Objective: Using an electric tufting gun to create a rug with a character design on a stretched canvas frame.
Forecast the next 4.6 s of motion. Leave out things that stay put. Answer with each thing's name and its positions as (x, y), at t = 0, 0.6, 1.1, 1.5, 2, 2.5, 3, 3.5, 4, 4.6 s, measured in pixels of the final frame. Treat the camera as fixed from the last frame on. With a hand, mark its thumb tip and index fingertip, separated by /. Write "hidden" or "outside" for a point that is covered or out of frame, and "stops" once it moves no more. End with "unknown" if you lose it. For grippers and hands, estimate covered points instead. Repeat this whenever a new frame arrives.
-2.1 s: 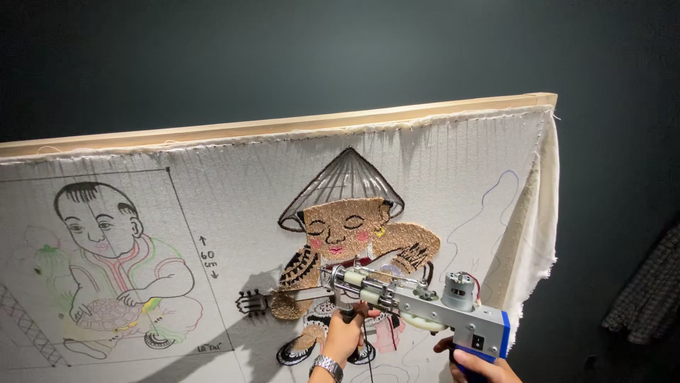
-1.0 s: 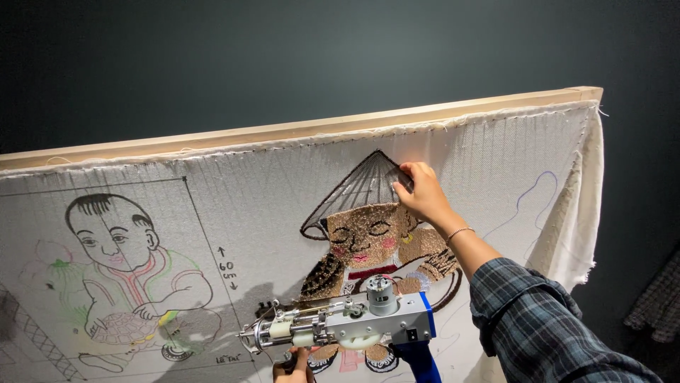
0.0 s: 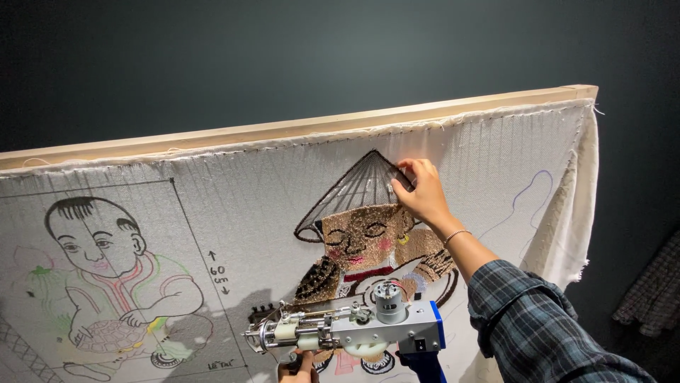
silver and blue electric tufting gun: (367, 330) (371, 329) (375, 333) (379, 330) (433, 343) (478, 337) (496, 319) (482, 292) (478, 289) (476, 286)
left hand: (309, 351)/(304, 349) (317, 349)/(317, 350) (320, 353)/(326, 354) (323, 351)/(330, 354) (364, 356)/(366, 359) (406, 322)/(402, 323) (420, 293)/(420, 298) (412, 274)/(412, 277) stops
right hand: (393, 182)/(401, 168) (445, 225)/(442, 211) (425, 227)/(423, 207) (448, 274)/(421, 278) (480, 382)/(468, 380) outside/(498, 377) (501, 373)/(492, 368) (478, 336)/(466, 334) (474, 332)/(462, 330) (470, 327)/(459, 326)

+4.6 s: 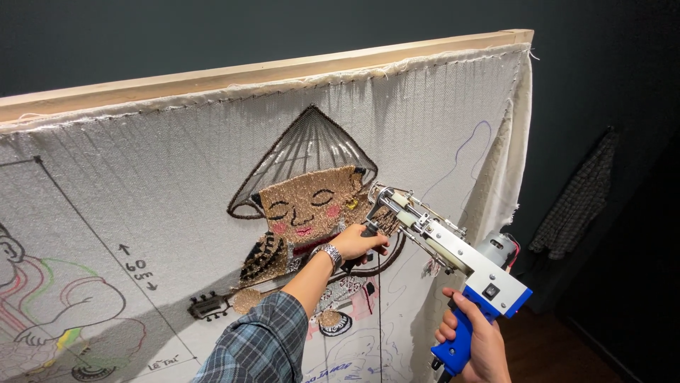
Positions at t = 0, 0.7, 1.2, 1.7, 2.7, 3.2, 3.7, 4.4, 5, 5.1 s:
silver and blue electric tufting gun: (456, 249) (425, 239) (422, 243) (420, 243) (424, 244) (425, 247) (420, 245) (415, 242) (419, 239) (420, 241)
left hand: (385, 240)/(386, 244) (369, 226)/(360, 235) (361, 223)/(345, 226) (364, 221)/(347, 226) (369, 218)/(350, 227) (372, 218)/(354, 224) (374, 218)/(355, 229) (374, 213)/(357, 224) (377, 212)/(365, 223) (382, 213)/(362, 225)
right hand: (458, 294)/(443, 293) (416, 281)/(409, 277) (408, 285)/(399, 287) (407, 283)/(399, 286) (408, 284)/(408, 288) (410, 287)/(411, 290) (416, 300)/(422, 289) (421, 294)/(425, 286) (436, 306)/(439, 300) (439, 311)/(440, 288)

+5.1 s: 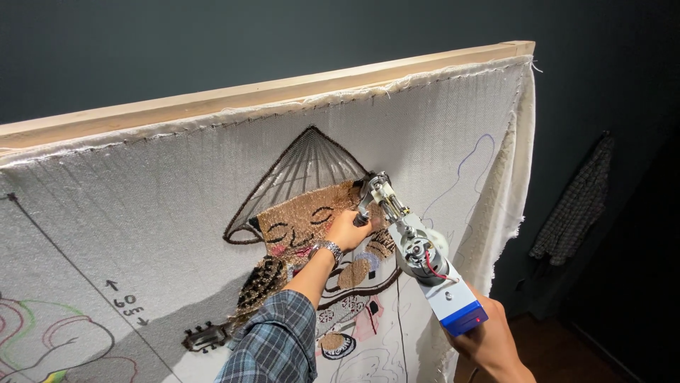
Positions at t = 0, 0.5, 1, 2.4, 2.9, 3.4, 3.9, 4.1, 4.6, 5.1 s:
silver and blue electric tufting gun: (422, 249) (436, 255) (507, 273) (344, 331) (343, 335) (348, 333) (347, 334) (350, 336) (352, 341) (356, 344)
left hand: (380, 222)/(361, 235) (390, 228)/(383, 231) (444, 250)/(448, 251) (289, 350)/(289, 354) (289, 349)/(287, 355) (293, 350)/(293, 353) (293, 350)/(296, 360) (296, 351)/(299, 360) (295, 356)/(297, 362) (298, 358)/(300, 362)
right hand: (446, 322)/(445, 298) (466, 325)/(466, 290) (524, 338)/(526, 311) (383, 193)/(384, 193) (385, 196)/(388, 192) (381, 194)/(383, 187) (391, 190)/(395, 185) (389, 198)/(390, 188) (394, 187)/(396, 185) (376, 195)/(377, 188)

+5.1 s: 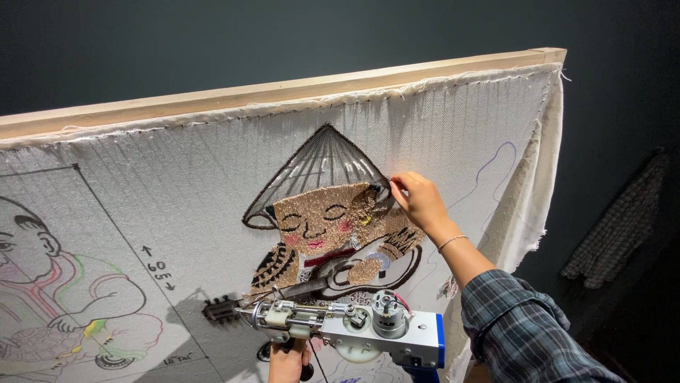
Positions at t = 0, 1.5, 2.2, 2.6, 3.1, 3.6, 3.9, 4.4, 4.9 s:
left hand: (305, 331)/(306, 336) (306, 332)/(307, 335) (307, 337)/(310, 336) (309, 335)/(311, 339) (308, 341)/(308, 341) (310, 343)/(309, 340) stops
right hand: (391, 185)/(393, 179) (405, 200)/(404, 199) (386, 201)/(389, 204) (390, 210)/(393, 210) (387, 201)/(389, 202) (389, 207)/(389, 206) (403, 203)/(399, 201) (398, 199)/(397, 195) (396, 193)/(397, 191)

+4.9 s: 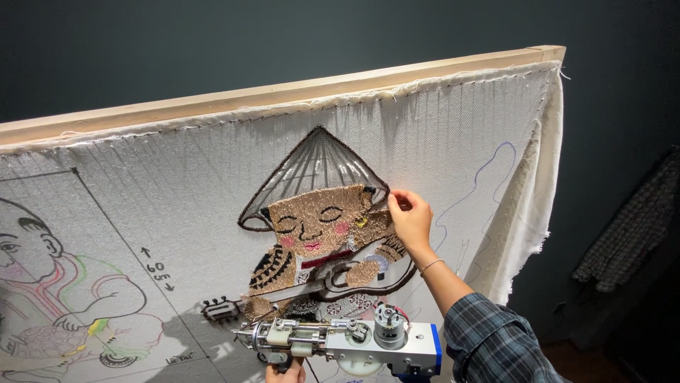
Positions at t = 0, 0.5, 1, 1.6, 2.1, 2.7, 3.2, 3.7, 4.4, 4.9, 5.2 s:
silver and blue electric tufting gun: (360, 342) (361, 342) (359, 345) (354, 322) (380, 316) (396, 338) (413, 344) (457, 336) (494, 294) (482, 281) (482, 280)
left hand: (304, 350)/(297, 340) (302, 353)/(294, 340) (299, 353)/(293, 343) (302, 339)/(296, 338) (318, 338)/(315, 333) (325, 355)/(322, 353) (336, 352)/(331, 351) (382, 329)/(376, 332) (412, 268)/(418, 269) (407, 262)/(411, 265) (405, 260)/(411, 262)
right hand: (391, 195)/(392, 193) (384, 189)/(388, 191) (386, 186)/(389, 187) (412, 254)/(395, 259) (427, 351)/(421, 343) (444, 382)/(433, 379) outside outside/(478, 378) (497, 344)/(482, 345) (487, 330)/(472, 332) (487, 328)/(471, 330)

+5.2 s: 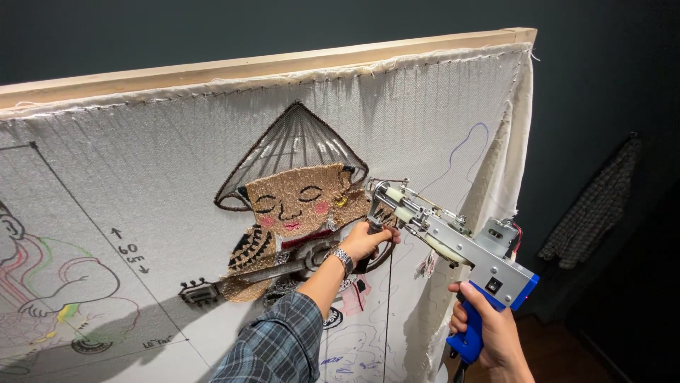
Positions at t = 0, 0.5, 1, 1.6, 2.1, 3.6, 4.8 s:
silver and blue electric tufting gun: (460, 246) (460, 245) (448, 240) (420, 237) (419, 239) (480, 247) (487, 263)
left hand: (391, 232)/(396, 235) (391, 231)/(396, 234) (384, 227)/(389, 230) (370, 220)/(372, 223) (371, 219)/(371, 222) (419, 225)/(423, 226) (376, 173)/(366, 169)
right hand: (465, 285)/(451, 289) (463, 282)/(450, 288) (448, 275)/(437, 281) (408, 271)/(405, 279) (405, 271)/(404, 280) (482, 294)/(470, 287) (490, 305)/(482, 297)

